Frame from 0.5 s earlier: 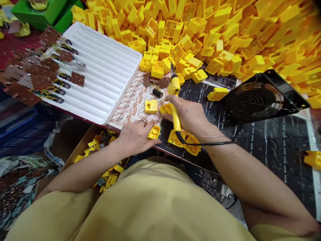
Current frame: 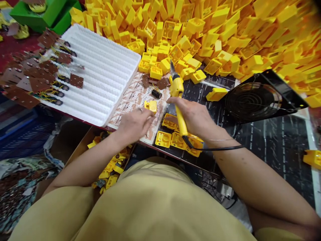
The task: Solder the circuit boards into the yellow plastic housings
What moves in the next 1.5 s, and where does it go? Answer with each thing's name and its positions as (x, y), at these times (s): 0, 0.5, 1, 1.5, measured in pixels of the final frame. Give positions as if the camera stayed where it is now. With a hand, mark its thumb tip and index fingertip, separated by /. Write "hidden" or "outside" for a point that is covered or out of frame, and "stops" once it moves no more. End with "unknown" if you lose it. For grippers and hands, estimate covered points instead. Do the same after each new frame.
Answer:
yellow soldering gun: (179, 104) (214, 82) (211, 89) outside
yellow plastic housing: (150, 106) (148, 119) (144, 124) (150, 131)
left hand: (154, 120)/(153, 116) (151, 106)/(149, 115) (143, 134)/(149, 122) (196, 101)/(199, 97)
right hand: (167, 114)/(167, 101) (212, 89)/(206, 86) (212, 93)/(204, 92) (252, 106)/(278, 92)

